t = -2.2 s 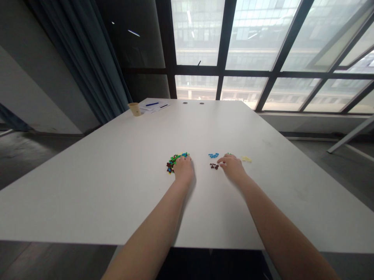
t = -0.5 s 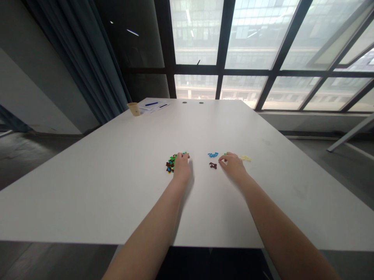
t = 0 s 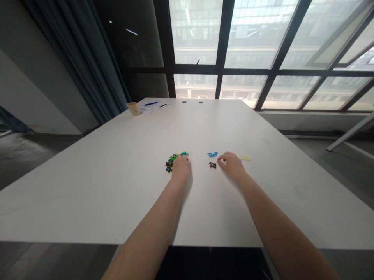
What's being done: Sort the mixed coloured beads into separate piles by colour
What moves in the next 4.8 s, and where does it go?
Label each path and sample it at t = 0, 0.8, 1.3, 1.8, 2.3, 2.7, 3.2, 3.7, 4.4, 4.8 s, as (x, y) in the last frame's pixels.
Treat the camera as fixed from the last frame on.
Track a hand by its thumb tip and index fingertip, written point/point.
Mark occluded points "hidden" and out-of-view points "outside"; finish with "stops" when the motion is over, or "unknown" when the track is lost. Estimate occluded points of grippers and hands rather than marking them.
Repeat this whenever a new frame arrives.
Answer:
green bead: hidden (203, 156) (205, 156) (213, 156) (229, 156) (231, 155) hidden hidden hidden hidden
left hand: (183, 164)/(189, 162) (202, 158)/(204, 157) (203, 158)/(204, 157) (201, 160)/(205, 155) (188, 163)/(189, 162) (183, 163)/(186, 163) (182, 161)/(186, 163) (206, 158)/(206, 157) stops
right hand: (219, 160)/(218, 163) (215, 159)/(213, 159) (208, 160)/(207, 158) (215, 156)/(212, 155) (230, 156)/(228, 156) (234, 153)/(231, 152) (232, 153)/(229, 153) (218, 155)/(215, 155) (209, 160)/(206, 158) (210, 160)/(207, 158)

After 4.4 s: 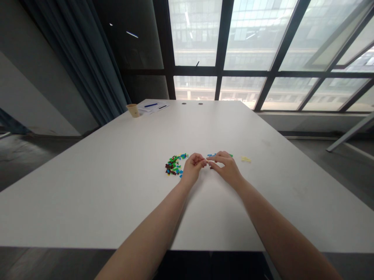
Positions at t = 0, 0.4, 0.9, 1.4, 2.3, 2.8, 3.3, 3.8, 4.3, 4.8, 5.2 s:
yellow bead: (206, 161) (208, 162) (256, 155) (253, 158) hidden hidden hidden hidden hidden hidden hidden
green bead: hidden hidden hidden hidden hidden hidden (205, 162) (205, 163) (233, 157) (233, 161) (232, 160)
left hand: (207, 161)/(203, 161) (206, 158)/(203, 160) (188, 167)/(188, 163) (181, 168)/(187, 167) (180, 166)/(186, 161) (199, 160)/(195, 157) (206, 165)/(202, 158) (206, 165)/(203, 159) (191, 164)/(193, 160) (184, 164)/(187, 163) (184, 165)/(185, 162)
right hand: (209, 162)/(206, 160) (210, 161)/(207, 160) (257, 155)/(257, 153) (256, 160)/(254, 159) (253, 154)/(250, 152) (234, 154)/(230, 152) (207, 166)/(205, 162) (207, 164)/(203, 163) (235, 157)/(233, 155) (238, 159)/(236, 157) (233, 160)/(233, 160)

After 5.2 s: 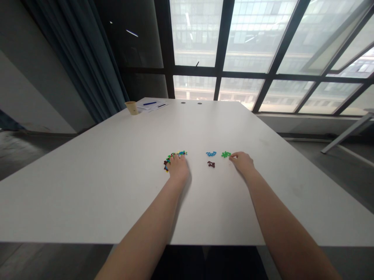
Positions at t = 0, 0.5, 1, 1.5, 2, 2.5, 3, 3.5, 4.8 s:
right hand: (231, 158)/(231, 159) (224, 159)/(221, 158) (234, 158)/(232, 157) (229, 158)/(229, 159) (229, 159)/(226, 158) (230, 158)/(229, 157) (231, 158)/(229, 158) (232, 157)/(232, 158) (229, 157)/(230, 158)

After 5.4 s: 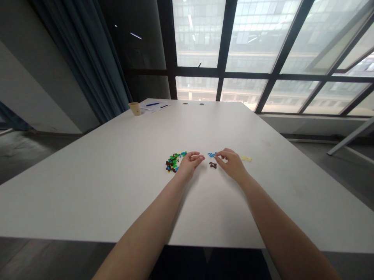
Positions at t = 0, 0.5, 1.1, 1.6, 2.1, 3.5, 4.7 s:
blue bead: hidden (207, 161) (219, 156) (216, 156) (216, 156) hidden hidden
yellow bead: hidden hidden hidden hidden hidden (208, 158) (246, 156)
left hand: (204, 157)/(199, 154) (206, 159)/(203, 157) (191, 158)/(194, 156) (183, 163)/(186, 162) (184, 162)/(187, 160) (207, 160)/(207, 158) (182, 161)/(187, 160)
right hand: (216, 157)/(215, 158) (209, 162)/(205, 159) (220, 158)/(218, 156) (223, 160)/(219, 160) (225, 158)/(220, 155) (212, 158)/(210, 159) (249, 155)/(247, 155)

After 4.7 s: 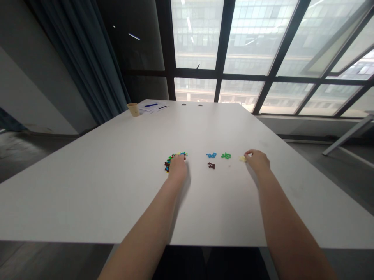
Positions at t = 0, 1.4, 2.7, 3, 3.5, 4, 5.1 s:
left hand: (181, 162)/(186, 160) (185, 164)/(186, 161) (209, 161)/(209, 155) (208, 159)/(210, 157) (205, 159)/(207, 158) (207, 163)/(208, 160) (182, 151)/(182, 148)
right hand: (247, 155)/(245, 155) (210, 154)/(207, 155) (212, 156)/(210, 158) (210, 158)/(209, 161) (206, 160)/(202, 158) (206, 160)/(202, 159) (222, 156)/(220, 157)

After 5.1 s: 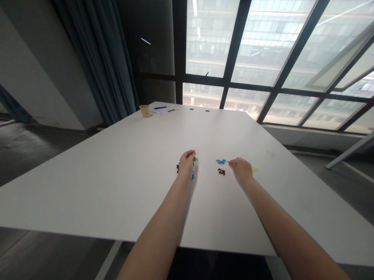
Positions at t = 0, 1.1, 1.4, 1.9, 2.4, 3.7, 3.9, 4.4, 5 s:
yellow bead: hidden hidden hidden hidden hidden (222, 167) (224, 168) (225, 172) (257, 167)
left hand: (195, 155)/(195, 152) (197, 156)/(197, 154) (197, 156)/(198, 155) (196, 157)/(197, 156) (194, 167)/(195, 169) (223, 168)/(218, 163) (224, 168)/(220, 164) (226, 173)/(225, 166) (199, 169)/(197, 165)
right hand: (231, 162)/(229, 164) (233, 166)/(229, 167) (235, 164)/(230, 164) (234, 163)/(229, 161) (243, 165)/(239, 164) (251, 161)/(246, 159) (246, 162)/(242, 160) (228, 173)/(223, 171) (259, 166)/(260, 165)

